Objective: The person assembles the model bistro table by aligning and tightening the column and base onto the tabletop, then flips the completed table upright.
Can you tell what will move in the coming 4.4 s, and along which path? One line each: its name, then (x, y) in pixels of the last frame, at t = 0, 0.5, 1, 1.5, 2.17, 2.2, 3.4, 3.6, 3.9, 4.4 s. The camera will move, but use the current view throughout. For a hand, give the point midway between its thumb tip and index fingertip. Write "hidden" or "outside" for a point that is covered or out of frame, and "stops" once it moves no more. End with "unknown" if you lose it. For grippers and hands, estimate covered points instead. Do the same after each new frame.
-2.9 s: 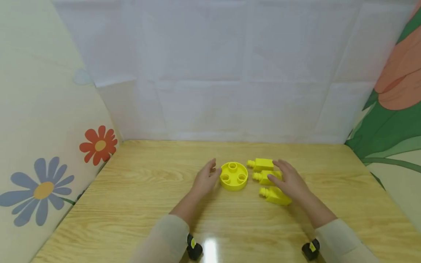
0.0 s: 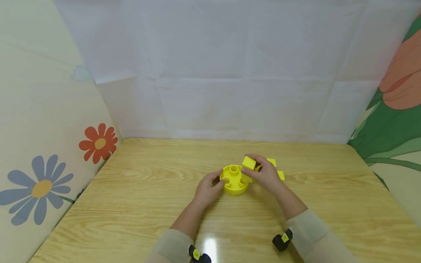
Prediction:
yellow square leg with threaded tip: (247, 169) (243, 171) (242, 172) (243, 172) (244, 173) (244, 173) (249, 176) (248, 176) (247, 177) (245, 177)
right hand: (231, 161) (225, 164) (224, 165) (227, 162) (233, 162) (234, 163) (241, 170) (241, 171) (235, 172) (232, 172)

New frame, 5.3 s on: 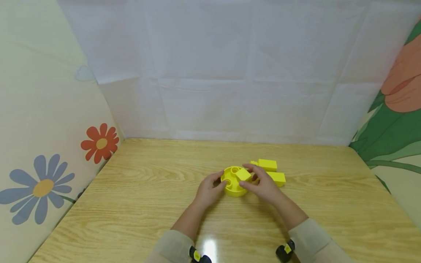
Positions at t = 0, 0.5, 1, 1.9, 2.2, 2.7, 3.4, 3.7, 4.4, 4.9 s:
right hand: (228, 173) (225, 171) (228, 170) (225, 166) (226, 166) (231, 166) (235, 168) (234, 167) (236, 169) (240, 171)

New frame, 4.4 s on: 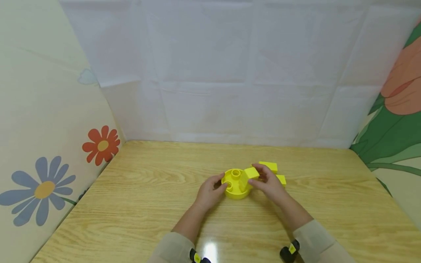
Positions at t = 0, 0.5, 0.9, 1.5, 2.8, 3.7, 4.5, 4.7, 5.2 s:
yellow square leg with threaded tip: (249, 178) (250, 179) (248, 181) (249, 181) (248, 181) (247, 181) (235, 185) (235, 185) (230, 184)
right hand: (237, 171) (240, 173) (238, 175) (235, 175) (264, 170) (263, 177) stops

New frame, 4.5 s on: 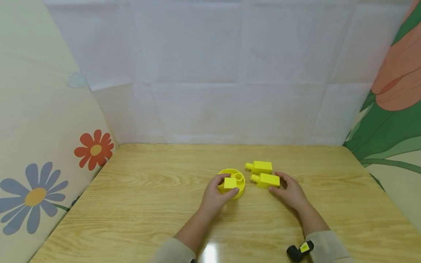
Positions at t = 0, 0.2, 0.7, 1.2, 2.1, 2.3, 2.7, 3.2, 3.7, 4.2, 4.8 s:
yellow square leg with threaded tip: (230, 186) (230, 185) (225, 184) (222, 182) stops
yellow square leg with threaded tip: (267, 180) (267, 181) (267, 181) (268, 177) (248, 173) (243, 176) stops
left hand: (221, 181) (223, 181) (215, 178) (210, 177) stops
right hand: (257, 178) (257, 178) (257, 179) (258, 173) (234, 167) (229, 168) (227, 171) (226, 171) (229, 171) (228, 169) (233, 169)

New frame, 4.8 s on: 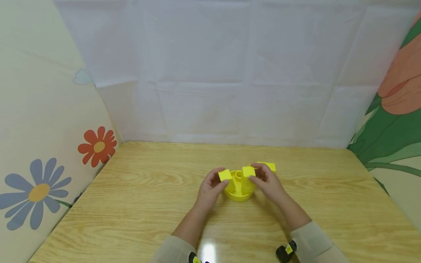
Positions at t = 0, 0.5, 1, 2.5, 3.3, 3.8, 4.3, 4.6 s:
right hand: (236, 170) (236, 170) (240, 172) (236, 180) (230, 177) (227, 177) (230, 175) (228, 173)

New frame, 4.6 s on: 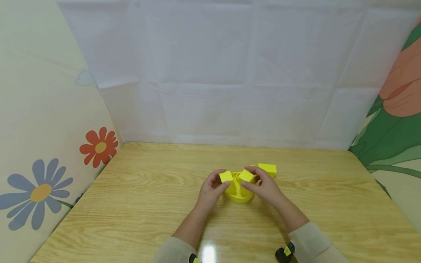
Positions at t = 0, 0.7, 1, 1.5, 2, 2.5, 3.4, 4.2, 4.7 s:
right hand: (229, 174) (231, 172) (233, 171) (237, 173) (239, 175) (244, 178) (237, 179) stops

